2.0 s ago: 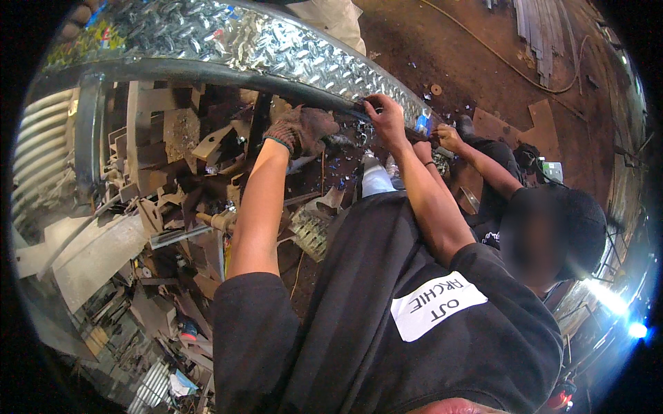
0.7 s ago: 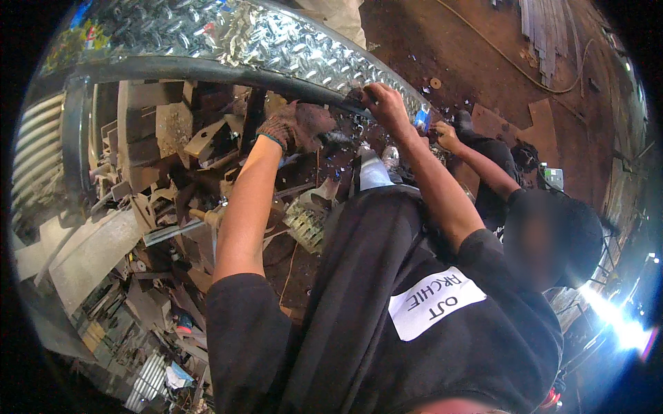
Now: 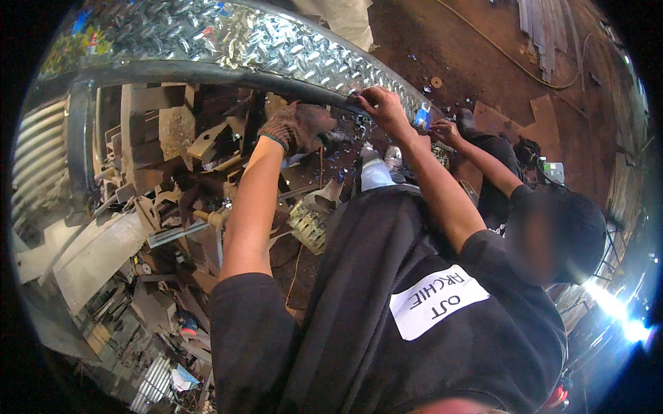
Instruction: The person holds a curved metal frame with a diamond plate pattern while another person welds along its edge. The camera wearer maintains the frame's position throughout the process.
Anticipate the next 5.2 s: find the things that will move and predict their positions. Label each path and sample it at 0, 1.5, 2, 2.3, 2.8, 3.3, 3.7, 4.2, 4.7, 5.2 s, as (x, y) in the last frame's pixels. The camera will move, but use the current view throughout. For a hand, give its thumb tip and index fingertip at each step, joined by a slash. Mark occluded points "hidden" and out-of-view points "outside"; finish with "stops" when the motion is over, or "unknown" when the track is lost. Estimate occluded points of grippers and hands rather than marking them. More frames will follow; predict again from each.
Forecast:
left hand: (316, 141)/(320, 128) (313, 139)/(317, 126) (314, 137)/(318, 124) (312, 137)/(316, 123) (309, 135)/(315, 121) stops

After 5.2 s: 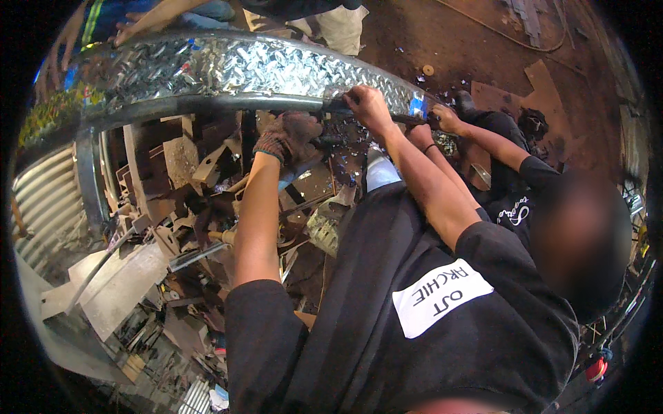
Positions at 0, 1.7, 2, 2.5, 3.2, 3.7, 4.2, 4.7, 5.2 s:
left hand: (303, 144)/(307, 133) (307, 149)/(309, 136) (307, 149)/(309, 135) (306, 149)/(308, 133) (307, 147)/(312, 133) (312, 151)/(312, 135) stops

